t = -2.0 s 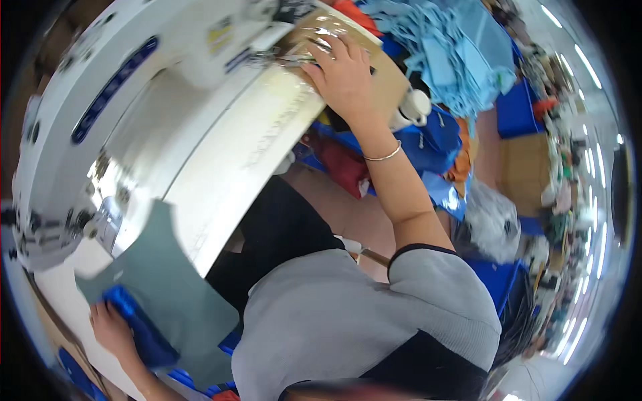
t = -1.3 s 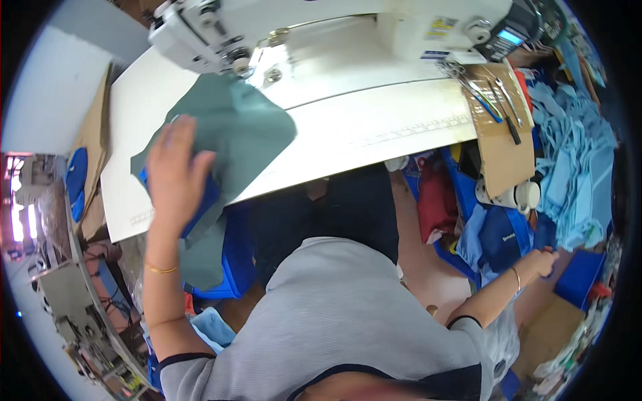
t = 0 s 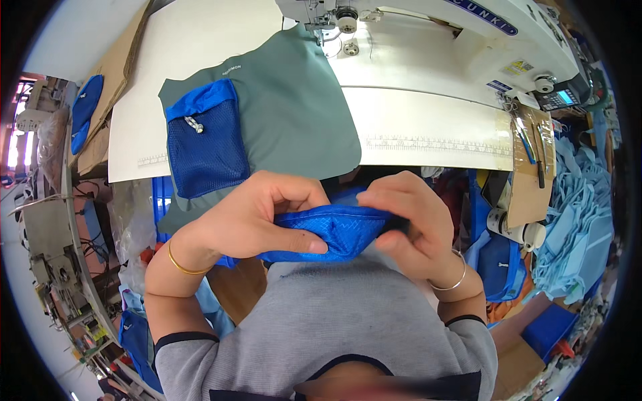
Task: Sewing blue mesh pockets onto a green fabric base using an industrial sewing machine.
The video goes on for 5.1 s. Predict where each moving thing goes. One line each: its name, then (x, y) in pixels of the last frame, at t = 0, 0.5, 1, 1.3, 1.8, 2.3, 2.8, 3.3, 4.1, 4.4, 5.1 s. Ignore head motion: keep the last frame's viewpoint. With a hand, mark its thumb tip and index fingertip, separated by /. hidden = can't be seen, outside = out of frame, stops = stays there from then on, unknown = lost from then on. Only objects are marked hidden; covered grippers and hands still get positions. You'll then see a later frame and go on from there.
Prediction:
blue mesh pocket with drawstring: (326, 231) (331, 228) (333, 220) (316, 239) (322, 230) (317, 230) (309, 224) (257, 138) (263, 142) (260, 136) (262, 123)
left hand: (321, 253)/(325, 229) (324, 254)/(321, 230) (325, 213)/(332, 193) (325, 222)/(340, 184) (298, 236)/(313, 207) (296, 232)/(291, 219) (292, 220)/(282, 214) (292, 77)/(288, 71) (299, 84)/(300, 80) (299, 85)/(300, 78) (299, 110)/(308, 93)
right hand: (364, 246)/(363, 197) (337, 255)/(337, 215) (343, 236)/(347, 214) (333, 242)/(339, 216) (331, 251)/(334, 223) (333, 252)/(349, 198) (330, 241)/(333, 220) (300, 99)/(306, 106) (313, 116)/(317, 130) (307, 118)/(310, 135) (307, 118)/(310, 134)

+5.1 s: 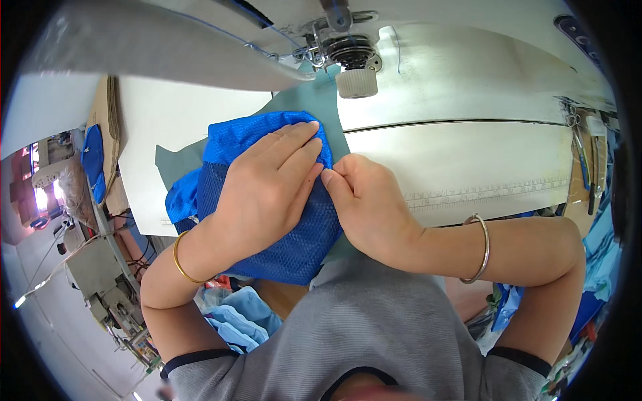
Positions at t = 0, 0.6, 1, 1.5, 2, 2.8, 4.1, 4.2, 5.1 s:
green fabric panel with a sewn-on mesh pocket: (319, 102) (319, 102) (319, 102) (319, 102) (348, 209) (340, 214) (331, 218) (331, 217) (338, 203)
blue mesh pocket with drawstring: (269, 195) (264, 199) (265, 197) (265, 195) (269, 189) (265, 148) stops
left hand: (311, 170)/(318, 145) (312, 176)/(319, 150) (310, 172)/(320, 142) (306, 168)/(321, 139) (306, 166)/(326, 138) (306, 121)/(323, 89) (315, 129)/(328, 104) (316, 130)/(328, 108) (311, 113)/(331, 87)
right hand: (325, 172)/(332, 185) (324, 173)/(333, 186) (325, 169)/(333, 184) (324, 163)/(332, 182) (358, 134)/(336, 111) (363, 173)/(356, 137) (359, 194)/(350, 155) (360, 194)/(351, 155) (364, 93)/(348, 72)

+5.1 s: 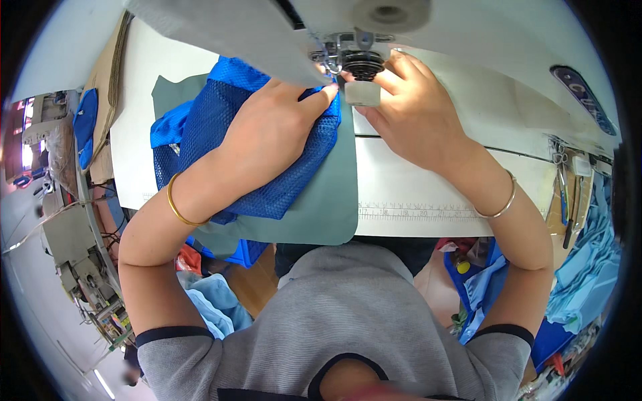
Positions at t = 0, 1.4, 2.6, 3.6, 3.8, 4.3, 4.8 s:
green fabric panel with a sewn-on mesh pocket: (323, 200) (326, 206) (303, 202) (316, 200) (320, 199) stops
blue mesh pocket with drawstring: (256, 138) (259, 136) (250, 128) (255, 134) (254, 133) (255, 132) (245, 127)
left hand: (310, 112)/(334, 91) (303, 106)/(319, 87) (313, 114)/(327, 95) (316, 120)/(333, 98) (318, 120)/(337, 96) (320, 113)/(339, 90) (320, 114)/(332, 90)
right hand: (364, 102)/(353, 79) (318, 121)/(334, 146) (324, 171)/(332, 130) (351, 129)/(350, 99) (356, 122)/(351, 85) (353, 111)/(349, 78) (357, 109)/(360, 85)

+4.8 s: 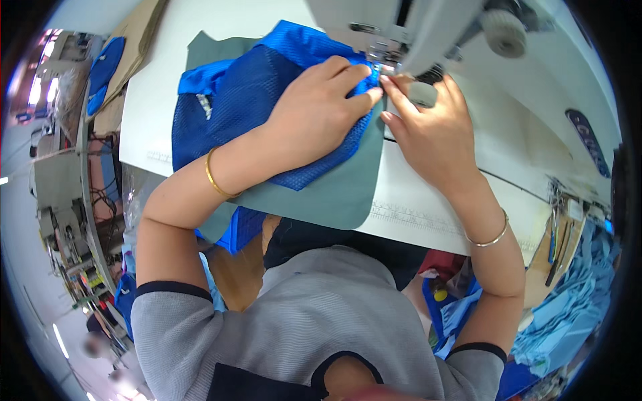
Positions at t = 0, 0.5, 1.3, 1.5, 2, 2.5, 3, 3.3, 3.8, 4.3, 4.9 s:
green fabric panel with a sewn-on mesh pocket: (336, 190) (341, 190) (344, 191) (342, 192) (348, 185) (338, 196) (346, 195) (344, 195) (340, 179) (355, 163) (346, 160)
blue mesh pocket with drawstring: (281, 105) (283, 102) (286, 102) (287, 101) (295, 100) (295, 106) (294, 104) (288, 103) (288, 85) (292, 82) (299, 78)
left hand: (355, 111)/(371, 92) (357, 112)/(372, 93) (357, 113)/(367, 97) (356, 110)/(366, 96) (309, 170)/(330, 142) (348, 123)/(376, 101) (350, 129)/(368, 101) (355, 130)/(373, 102) (356, 111)/(368, 94) (326, 162)/(349, 131) (310, 134)/(328, 127)
right hand: (388, 116)/(396, 95) (389, 118)/(397, 107) (389, 120)/(387, 89) (389, 121)/(394, 99) (380, 128)/(389, 122) (356, 124)/(347, 143) (367, 163)/(373, 134) (372, 166)/(374, 133) (374, 151)/(374, 115) (380, 141)/(378, 108) (381, 129)/(383, 115)

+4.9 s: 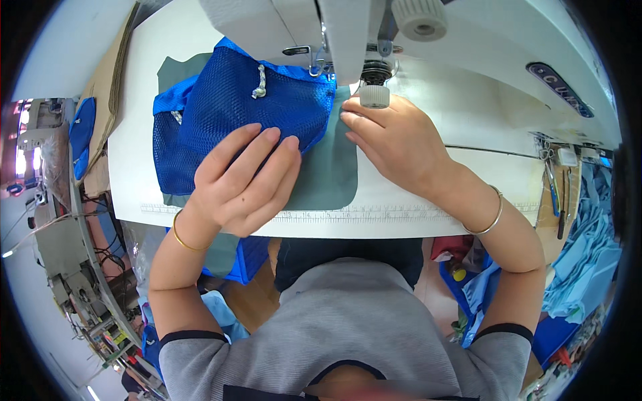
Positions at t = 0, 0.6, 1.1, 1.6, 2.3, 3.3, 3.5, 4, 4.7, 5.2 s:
green fabric panel with a sewn-on mesh pocket: (323, 175) (316, 179) (318, 178) (319, 175) (340, 161) (345, 157) (347, 147) (346, 149) (339, 141) (346, 158)
blue mesh pocket with drawstring: (259, 108) (252, 108) (280, 161) (263, 123) (269, 133) (268, 134) (268, 135) (272, 131) (283, 132) (275, 138)
metal tweezers with blue grip: (554, 192) (554, 192) (554, 192) (554, 192) (554, 192) (554, 192) (554, 192) (554, 192) (554, 192) (493, 147)
left hand: (283, 159)/(297, 149) (283, 154)/(284, 132) (280, 159)/(283, 139) (289, 170)/(298, 153) (314, 206)/(325, 191) (316, 215)/(328, 196) (322, 222)/(337, 201) (333, 111)/(325, 103) (320, 179)/(330, 149) (330, 184)/(331, 111)
right hand: (352, 135)/(350, 121) (313, 148)/(299, 121) (313, 153)/(304, 125) (348, 181)/(344, 155) (354, 218)/(350, 197) (357, 219)/(347, 196) (354, 210)/(345, 181) unknown

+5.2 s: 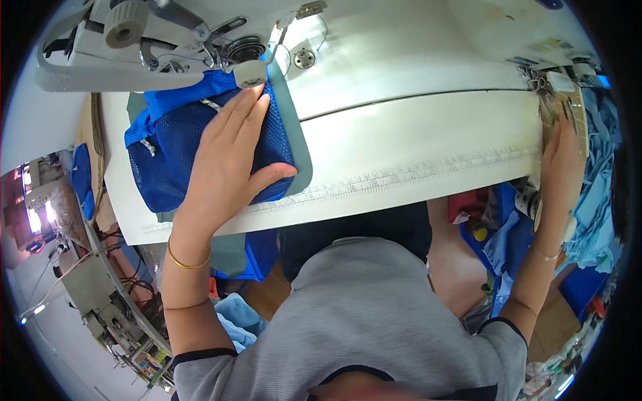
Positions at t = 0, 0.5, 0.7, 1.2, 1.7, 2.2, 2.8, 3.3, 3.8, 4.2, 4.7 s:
green fabric panel with a sewn-on mesh pocket: (295, 140) (294, 139) (296, 137) (297, 140) (296, 140) (296, 136) (297, 128) (295, 134) (293, 131) stops
metal tweezers with blue grip: (464, 88) (303, 69) (308, 69) (301, 68) (304, 64) (293, 67) (295, 61) (293, 79) (291, 67) (294, 64) (296, 67)
left hand: (291, 169)/(269, 98) (296, 173)/(265, 87) (297, 173)/(266, 90) (294, 172)/(264, 90) (294, 169)/(263, 94) (299, 165)/(269, 89) (298, 157)/(271, 86) (293, 168)/(270, 99) (294, 165)/(270, 100) (296, 162)/(273, 101) (298, 160)/(277, 98)
right hand: (554, 129)/(554, 117) (315, 74)/(304, 64) (313, 71)/(304, 64) (309, 73)/(299, 65) (305, 73)/(298, 63) (314, 73)/(307, 64) (319, 63)/(323, 58) (313, 83)/(301, 72) (313, 70)/(303, 61) (316, 71)/(308, 62) (319, 73)/(326, 66)

